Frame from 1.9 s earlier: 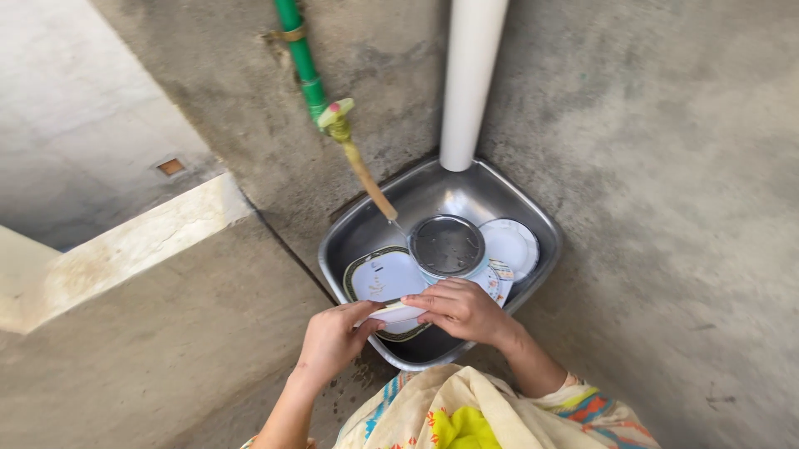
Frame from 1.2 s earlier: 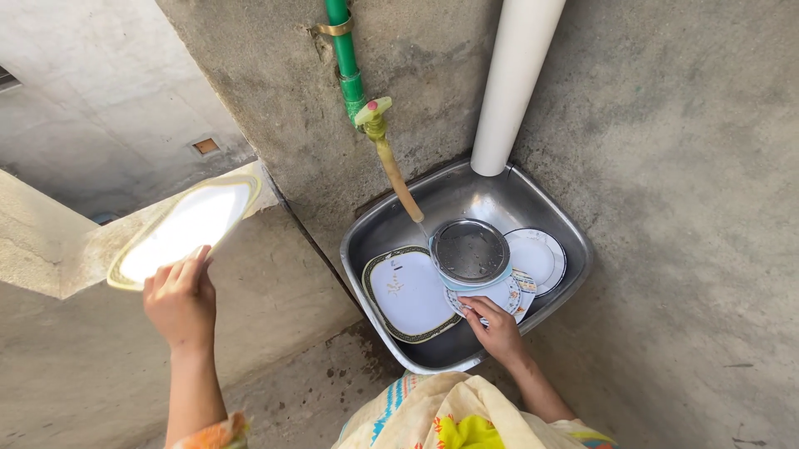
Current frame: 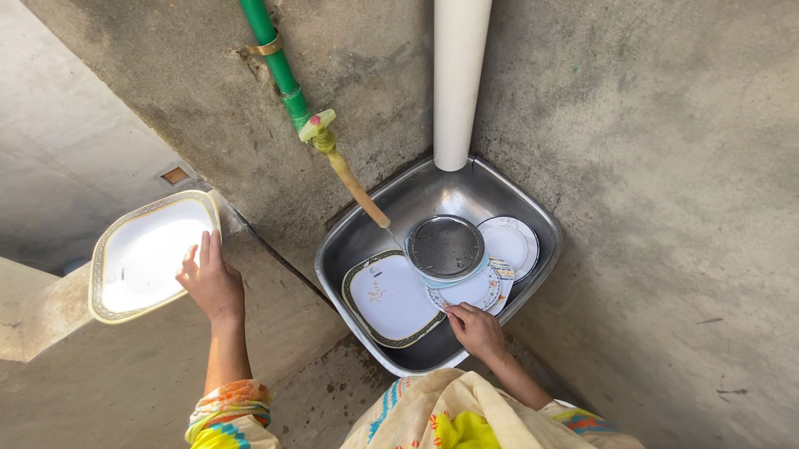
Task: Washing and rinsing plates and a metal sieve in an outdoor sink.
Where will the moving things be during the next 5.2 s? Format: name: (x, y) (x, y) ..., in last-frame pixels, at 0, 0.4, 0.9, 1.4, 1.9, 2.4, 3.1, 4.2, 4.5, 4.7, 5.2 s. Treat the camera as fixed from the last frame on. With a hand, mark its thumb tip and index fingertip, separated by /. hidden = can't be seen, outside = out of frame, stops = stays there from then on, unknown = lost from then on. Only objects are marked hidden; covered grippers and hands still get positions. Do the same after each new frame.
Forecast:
square white plate with dark patterned rim and floral print: (393, 298) (393, 298) (403, 301) (413, 301) (405, 271) (423, 258) (429, 264) (424, 273) (428, 268) (433, 271) (435, 269)
left hand: (216, 258)/(213, 231) (369, 275)/(358, 253) (364, 282)/(347, 261) (367, 278)/(352, 260) (348, 265)/(334, 261) (388, 275)/(361, 273) (394, 284)/(366, 280) (389, 282)/(375, 275) (390, 283)/(376, 275) stops
right hand: (450, 315)/(446, 309) (444, 326)/(444, 319) (449, 328)/(448, 324) (455, 328)/(456, 326) (447, 289)/(455, 261) (459, 267)/(468, 244) (460, 263)/(474, 252) (474, 258)/(482, 246) (476, 257)/(486, 242) (475, 260)/(486, 246) (478, 263)/(488, 243)

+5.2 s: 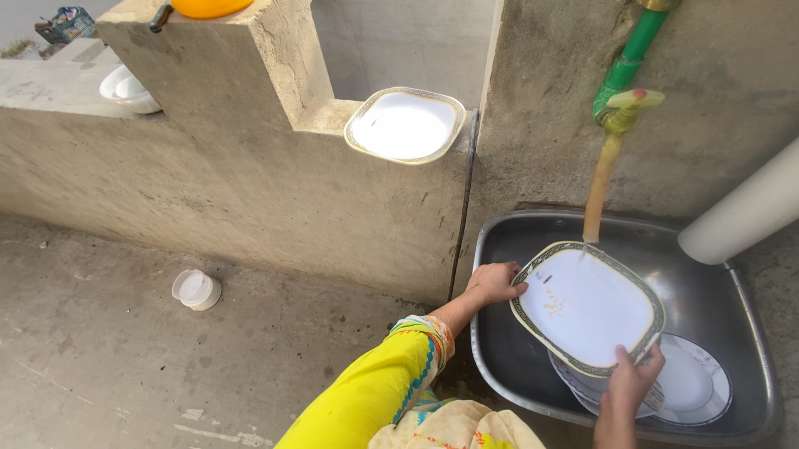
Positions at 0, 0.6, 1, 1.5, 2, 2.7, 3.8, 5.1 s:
left hand: (526, 290)/(517, 277) (528, 283)/(520, 272) (524, 282)/(516, 273) (526, 283)/(518, 272) (528, 284)/(519, 265) (534, 274)/(526, 258) (534, 287)/(531, 259) (529, 273)/(509, 278)
right hand: (619, 350)/(648, 345) (610, 349)/(639, 346) (605, 348)/(639, 341) (605, 350)/(642, 345) (608, 349)/(640, 338) (611, 349)/(641, 338) (611, 359)/(636, 342) (604, 353)/(627, 339)

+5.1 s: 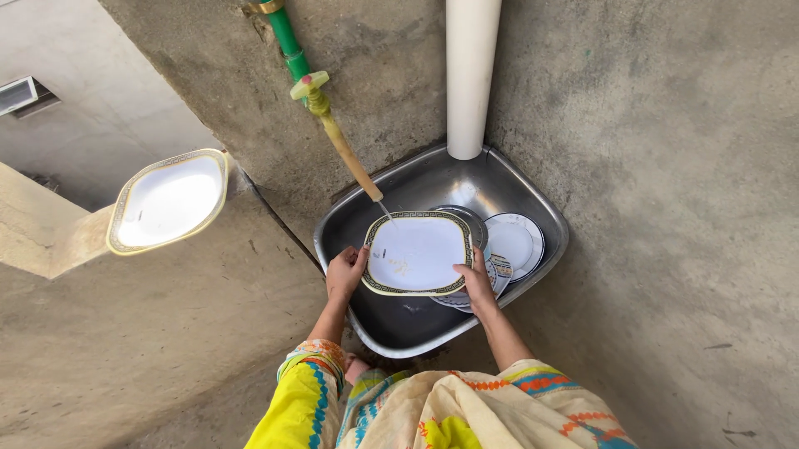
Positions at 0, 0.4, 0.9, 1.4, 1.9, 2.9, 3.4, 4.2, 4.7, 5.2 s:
square white plate with dark patterned rim and floral print: (418, 253) (427, 256) (447, 264) (442, 265) (422, 261) (383, 269) (370, 255) (395, 248) (416, 253) (415, 258)
left hand: (367, 247)/(359, 261) (352, 233)/(334, 220) (247, 431)/(210, 409) outside outside outside (298, 308)/(330, 303) (344, 256)/(352, 241) (368, 261)/(373, 246) (394, 290)/(364, 248)
right hand: (455, 265)/(465, 243) (463, 266)/(474, 247) (483, 279)/(497, 257) (474, 286)/(470, 266) (453, 260)/(445, 245) (397, 250)/(392, 235) (407, 264)/(387, 251) (447, 268)/(455, 257) (464, 282)/(466, 264) (454, 281)/(460, 262)

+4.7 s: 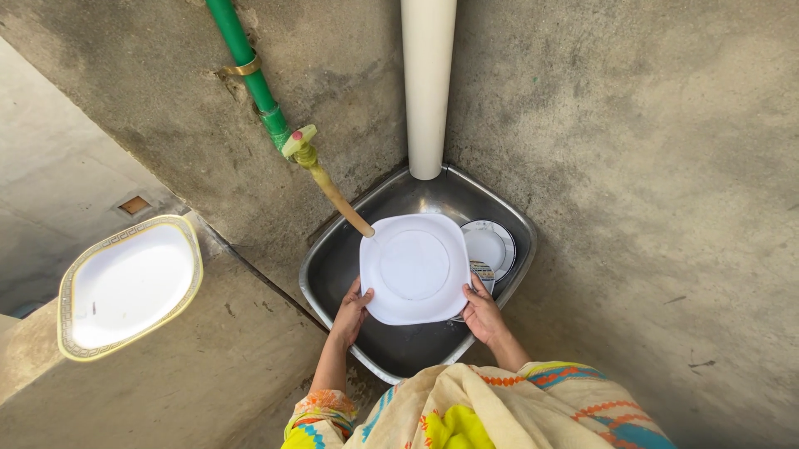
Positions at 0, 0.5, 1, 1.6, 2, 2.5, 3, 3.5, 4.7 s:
left hand: (372, 287)/(370, 271) (400, 309)/(357, 276) (400, 308)/(359, 274) (401, 304)/(360, 274) (408, 306)/(358, 274) (387, 289)/(360, 269) (403, 312)/(354, 268) (377, 303)/(358, 265) (386, 305)/(365, 272)

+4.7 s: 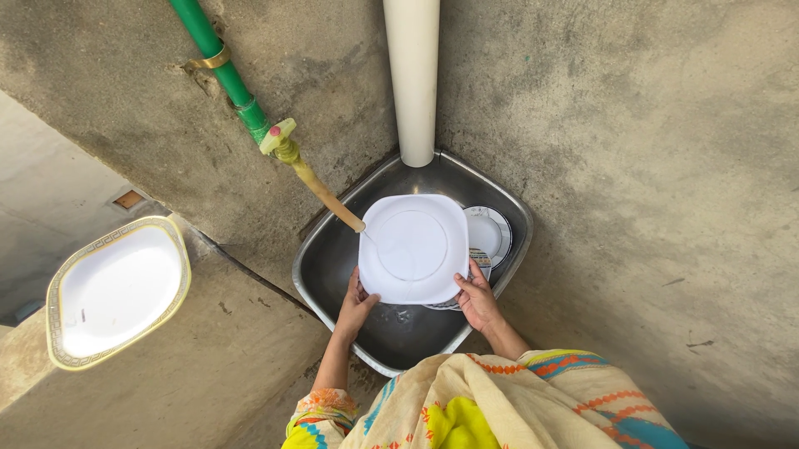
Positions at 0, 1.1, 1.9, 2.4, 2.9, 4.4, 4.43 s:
left hand: (382, 297)/(360, 264) (388, 304)/(357, 263) (382, 301)/(350, 262) (377, 299)/(346, 262) (370, 293)/(352, 261) (351, 268)/(358, 276) (350, 268)/(358, 275)
right hand: (457, 275)/(460, 253) (449, 278)/(455, 254) (443, 281)/(450, 255) (439, 282)/(448, 260) (442, 280)/(450, 259) (450, 275)/(453, 253) (450, 276)/(453, 253)

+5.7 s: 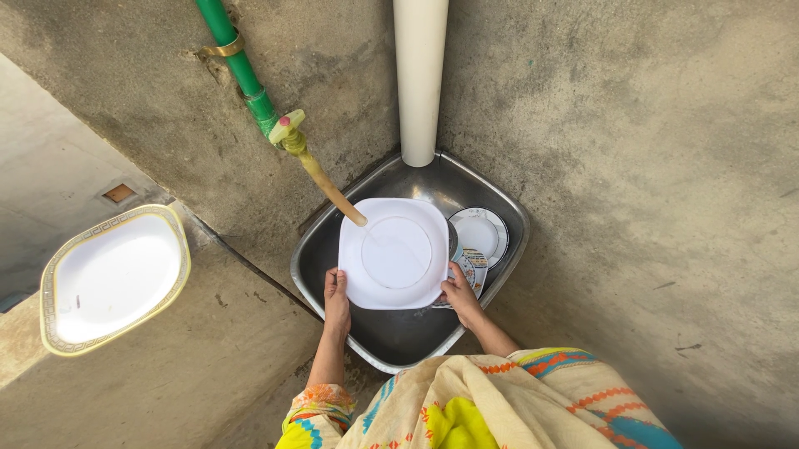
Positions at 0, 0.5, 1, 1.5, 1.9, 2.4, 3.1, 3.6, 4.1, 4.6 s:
square white plate with dark patterned rim and floral print: (393, 253) (394, 255) (395, 256) (395, 266) (394, 273) stops
left hand: (341, 270)/(349, 271) (339, 270)/(347, 268) (344, 273)/(350, 268) (349, 272)/(354, 267) (328, 267)/(346, 254) (346, 273)/(344, 253) (357, 273)/(343, 252) (357, 275)/(342, 254) (357, 274)/(342, 254) (355, 277)/(352, 273)
right hand: (441, 283)/(441, 262) (441, 283)/(439, 269) (447, 273)/(443, 269) (453, 269)/(447, 266) (456, 271)/(448, 265) (453, 270)/(448, 254) (455, 269)/(454, 249) (451, 272)/(454, 248) stops

